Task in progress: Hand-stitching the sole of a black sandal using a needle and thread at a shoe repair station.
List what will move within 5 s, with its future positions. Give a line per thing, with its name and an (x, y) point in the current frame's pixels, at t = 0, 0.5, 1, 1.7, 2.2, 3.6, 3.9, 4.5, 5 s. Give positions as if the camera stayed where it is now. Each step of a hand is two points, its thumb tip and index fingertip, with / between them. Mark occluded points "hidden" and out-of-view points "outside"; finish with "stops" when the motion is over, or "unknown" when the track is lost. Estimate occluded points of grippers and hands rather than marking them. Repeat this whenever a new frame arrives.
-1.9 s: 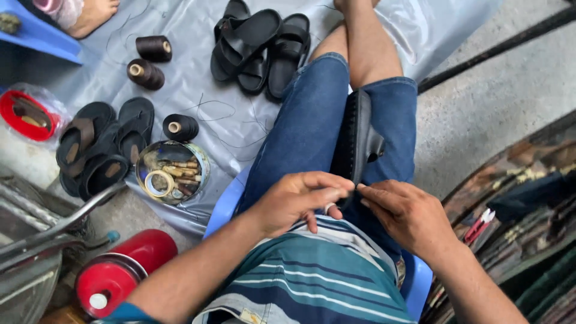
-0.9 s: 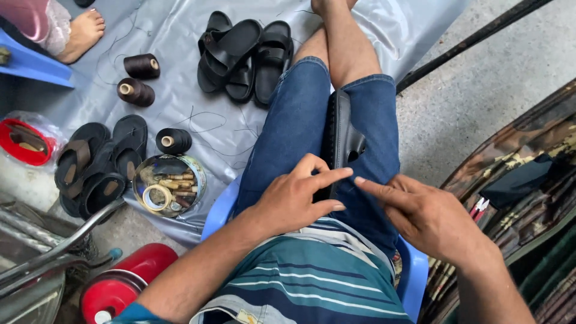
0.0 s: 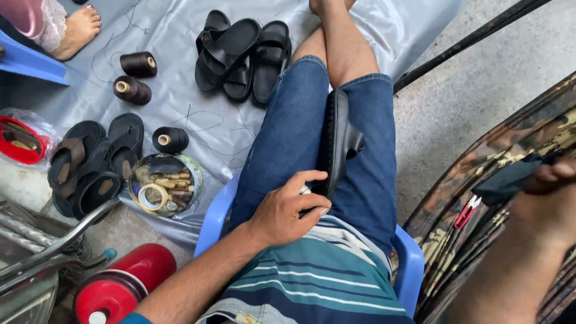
metal stitching needle: hidden (346, 208) (351, 187) (352, 175) (350, 181) (336, 180) (337, 179) (336, 181) (333, 176)
left hand: (322, 208)/(328, 206) (320, 208)/(327, 206) (321, 209)/(327, 207) (295, 196)/(326, 189) (308, 193)/(323, 178) (327, 195)/(327, 183) (326, 195)/(327, 183) (328, 194)/(333, 184) (332, 193)/(337, 183)
right hand: (558, 166)/(564, 175) (347, 216)/(344, 206) (351, 192)/(348, 186) (344, 178)/(344, 173) (344, 184)/(344, 179) (367, 191)/(341, 178) (366, 190)/(339, 178) (360, 199)/(338, 182) (352, 187)/(341, 179)

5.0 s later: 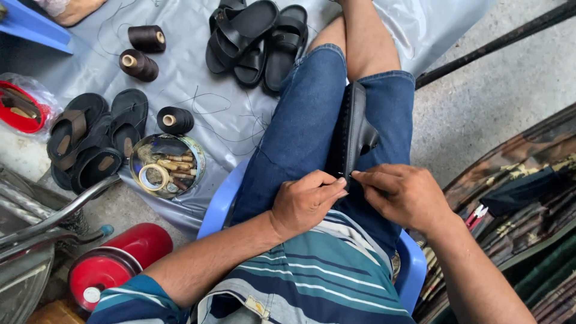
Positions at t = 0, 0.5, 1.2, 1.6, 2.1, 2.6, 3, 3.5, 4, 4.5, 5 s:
metal stitching needle: (346, 174) (346, 176) (344, 181) hidden hidden hidden hidden (368, 186) (367, 180) (364, 171) (351, 178)
left hand: (343, 191)/(350, 181) (306, 194)/(306, 194) (325, 195)/(339, 178) (332, 186)/(351, 173) (344, 184)/(347, 182) (328, 202)/(334, 201) (329, 202)/(336, 200) (323, 188)/(330, 179) (343, 211)/(340, 166) (243, 132)/(249, 149) (340, 191)/(341, 180)
right hand: (365, 186)/(354, 177) (364, 195)/(355, 179) (361, 202)/(351, 181) (410, 211)/(379, 182) (361, 196)/(357, 196) (490, 159)/(502, 153) (396, 187)/(390, 187) (366, 191)/(365, 180) (357, 176)/(355, 169) (382, 186)/(364, 169) (379, 188)/(354, 174)

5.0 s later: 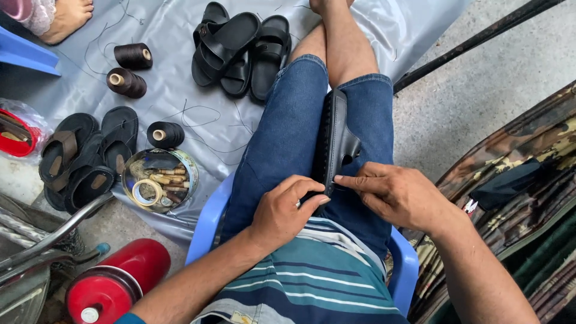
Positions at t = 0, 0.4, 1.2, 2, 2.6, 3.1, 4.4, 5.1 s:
left hand: (324, 195)/(325, 185) (326, 194)/(331, 186) (289, 196)/(285, 204) (318, 197)/(344, 163) (325, 197)/(317, 176) (325, 184)/(347, 167) (330, 209)/(335, 204) (313, 214)/(324, 223)
right hand: (361, 190)/(336, 179) (358, 198)/(337, 183) (361, 197)/(348, 185) (362, 201)/(344, 186) (348, 196)/(344, 189) (370, 209)/(347, 188) (363, 58)/(368, 55) (354, 183)/(349, 176)

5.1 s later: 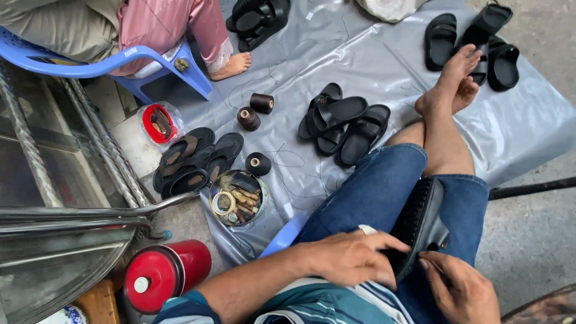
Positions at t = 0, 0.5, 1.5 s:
left hand: (387, 275)/(393, 290) (402, 273)/(406, 249) (405, 269)/(408, 253)
right hand: (427, 267)/(423, 259) (425, 269)/(420, 259) (443, 270)/(419, 253)

